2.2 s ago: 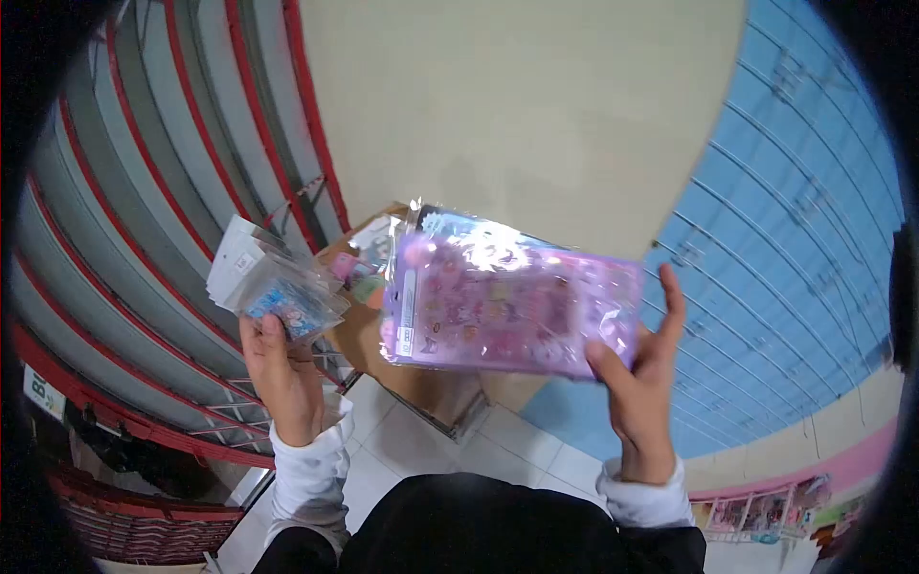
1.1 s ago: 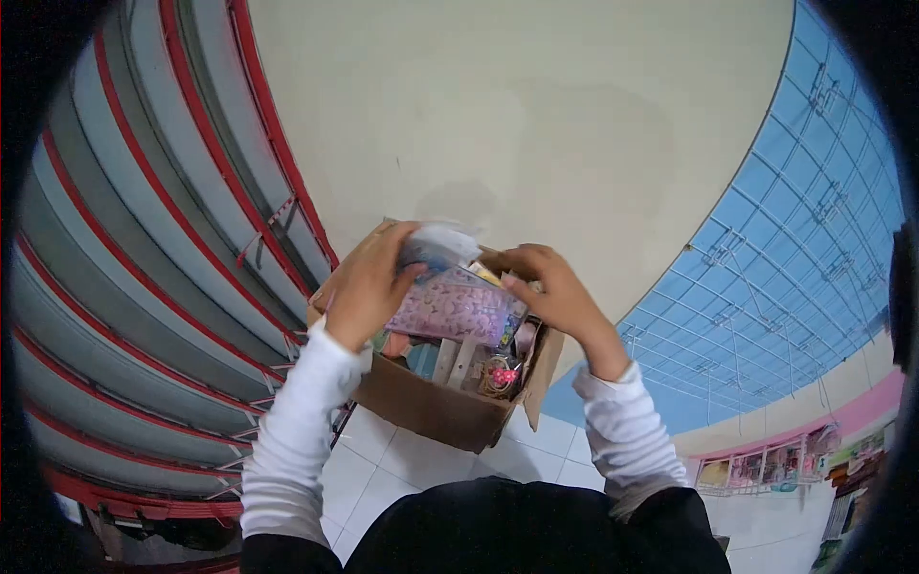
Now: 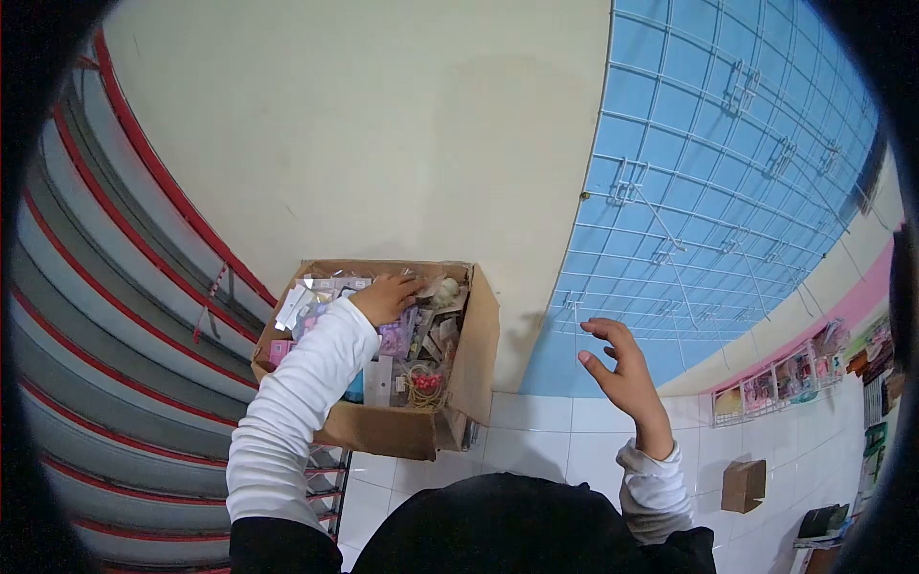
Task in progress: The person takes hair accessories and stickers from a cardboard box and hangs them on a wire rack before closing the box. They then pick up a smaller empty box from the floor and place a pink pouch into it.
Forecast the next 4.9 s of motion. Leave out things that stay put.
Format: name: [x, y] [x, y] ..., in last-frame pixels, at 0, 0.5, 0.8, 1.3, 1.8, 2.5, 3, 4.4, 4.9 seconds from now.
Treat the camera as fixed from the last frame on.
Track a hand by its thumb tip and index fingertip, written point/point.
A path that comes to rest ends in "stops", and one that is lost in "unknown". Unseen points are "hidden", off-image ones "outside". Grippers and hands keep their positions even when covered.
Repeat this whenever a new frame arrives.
long pink cartoon sticker packs: hidden hidden hidden hidden hidden hidden hidden [554, 349] [288, 326]
left hand: [413, 301]/[424, 286] [406, 303]/[408, 280] [402, 305]/[390, 276] [835, 409]/[858, 359] unknown
right hand: [584, 356]/[587, 328] [694, 388]/[697, 350] unknown

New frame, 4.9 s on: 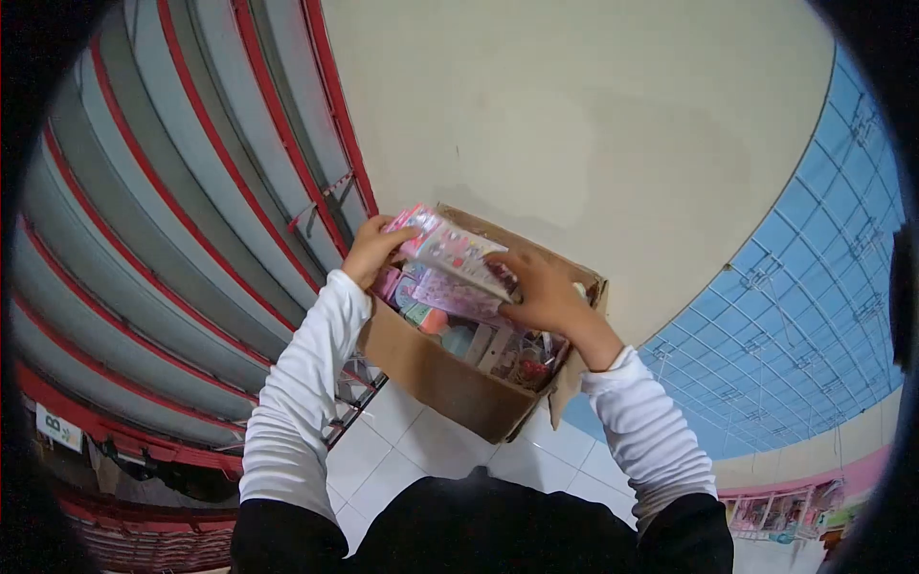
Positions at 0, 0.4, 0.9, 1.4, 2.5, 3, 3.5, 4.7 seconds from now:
long pink cartoon sticker packs: [454, 254] [459, 294] [456, 308] [469, 309] stops
left hand: [415, 229]/[410, 226] [433, 288]/[437, 251] [436, 299]/[434, 258] [560, 362]/[572, 303] [634, 524]/[644, 502] [588, 513]/[602, 497] [499, 425]/[499, 396] [661, 487]/[684, 470]
right hand: [505, 304]/[495, 261] [485, 341]/[478, 309] [495, 341]/[491, 300] unknown

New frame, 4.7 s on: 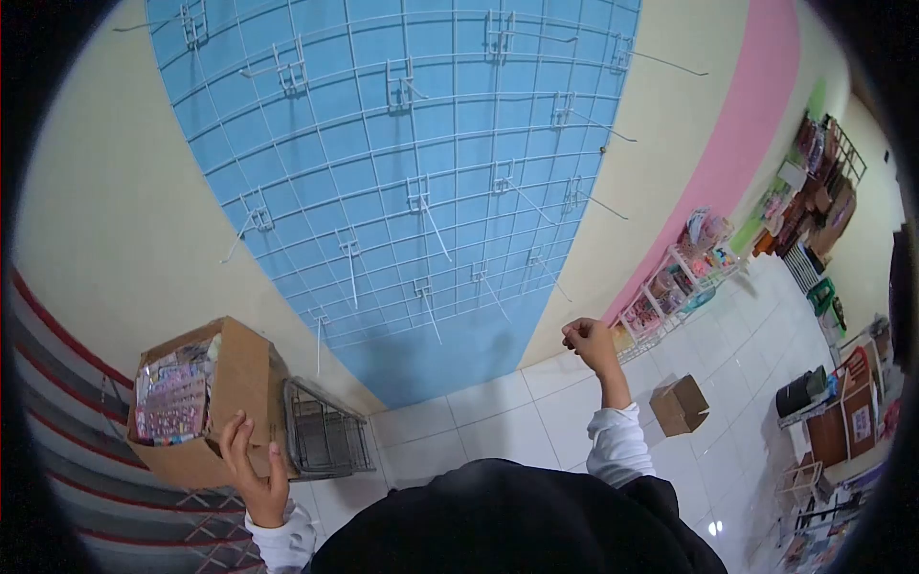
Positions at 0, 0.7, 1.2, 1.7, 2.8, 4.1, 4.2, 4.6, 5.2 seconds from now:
large cardboard box: [208, 402] [208, 402] [208, 402] [208, 402] [183, 421] [201, 438] [201, 439] [188, 450] [183, 431]
left hand: [268, 446]/[249, 424] [194, 506]/[175, 502] [143, 477]/[126, 475] [160, 462]/[140, 458] [125, 435]/[120, 423] [133, 478]/[138, 472] [135, 483]/[139, 479] [137, 487]/[140, 484] [107, 466]/[113, 457]
right hand: [562, 330]/[564, 333] [439, 414]/[440, 400] [347, 396]/[349, 390] [522, 309]/[525, 311] [239, 361]/[228, 355] [218, 333]/[226, 348] [217, 344]/[223, 354] [188, 374]/[178, 369] [188, 379]/[196, 358]

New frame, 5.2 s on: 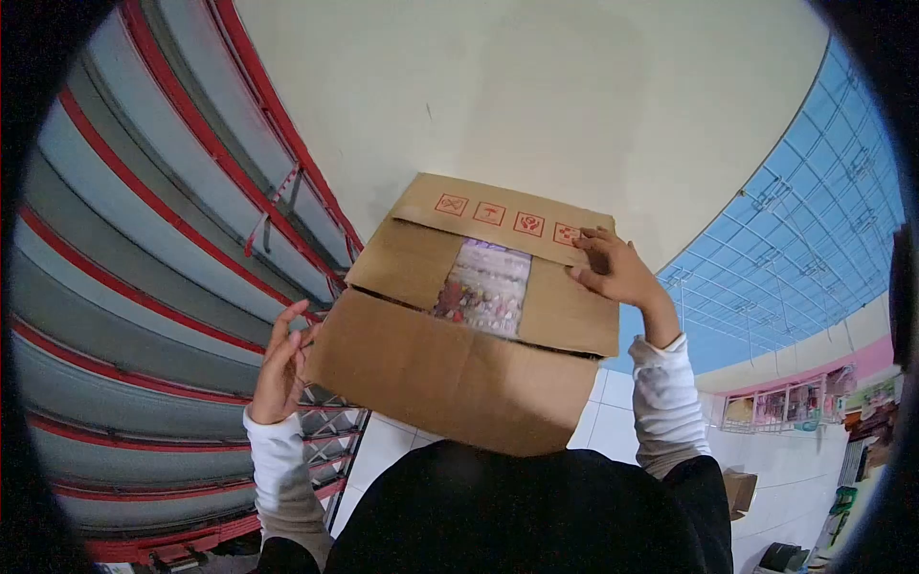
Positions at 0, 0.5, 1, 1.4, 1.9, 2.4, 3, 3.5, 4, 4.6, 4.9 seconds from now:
large cardboard box: [474, 316] [504, 292] [520, 286] [508, 265] [498, 270] [494, 279] [488, 285] [487, 289] [494, 286] [524, 292] [524, 292]
left hand: [296, 329]/[306, 309] [463, 315]/[432, 227] [572, 286]/[539, 254] [535, 280]/[523, 253] [389, 227]/[374, 213] [441, 218]/[420, 218] [471, 202]/[464, 202] [392, 182]/[388, 194] [444, 184]/[438, 189] [460, 218]/[460, 191] [598, 244]/[593, 200]
right hand: [577, 272]/[578, 247] [534, 311]/[523, 269] [605, 222]/[587, 256] [563, 275]/[564, 265] [581, 185]/[595, 155] [473, 233]/[493, 217] [476, 181]/[477, 177] [496, 202]/[476, 190] [479, 233]/[473, 222] [558, 245]/[575, 225] [670, 332]/[673, 304]

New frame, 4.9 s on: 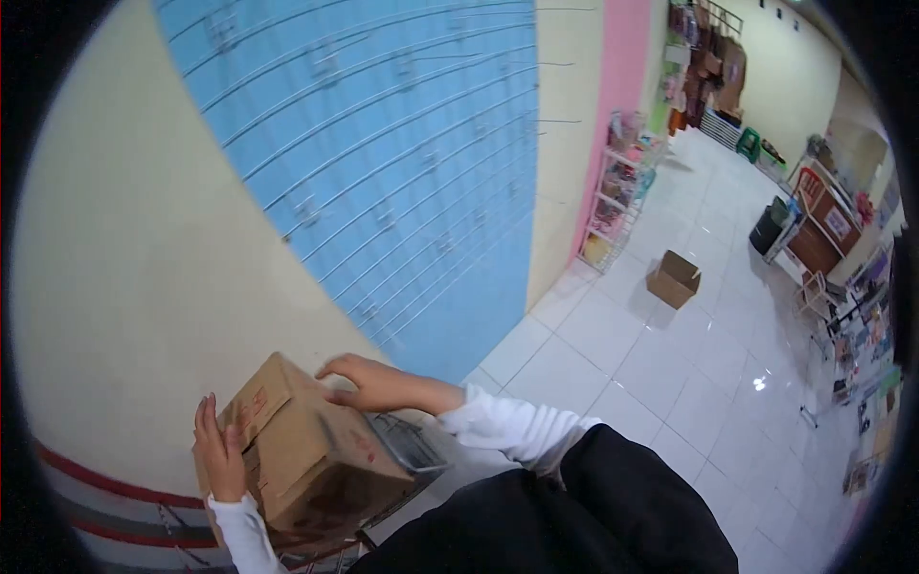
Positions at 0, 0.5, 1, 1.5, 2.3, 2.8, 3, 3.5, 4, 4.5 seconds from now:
small empty cardboard box: [673, 280] [673, 280] [673, 280] [673, 280] [673, 280] [674, 279] [672, 294] [638, 279] [622, 269] [631, 276]
left hand: [228, 424]/[211, 398] [587, 351]/[577, 334] [649, 275]/[644, 267] [697, 217]/[692, 213] [695, 221]/[690, 223] [674, 246]/[669, 248] [670, 261]/[665, 263] [640, 274]/[634, 270] stops
right hand: [330, 397]/[320, 375] [637, 361]/[626, 358] [701, 311]/[694, 313] [744, 262]/[738, 263] [723, 241]/[721, 247] [695, 262]/[697, 265] [695, 280]/[695, 283] [653, 242]/[647, 237] [628, 233]/[626, 232] [619, 230]/[616, 228]

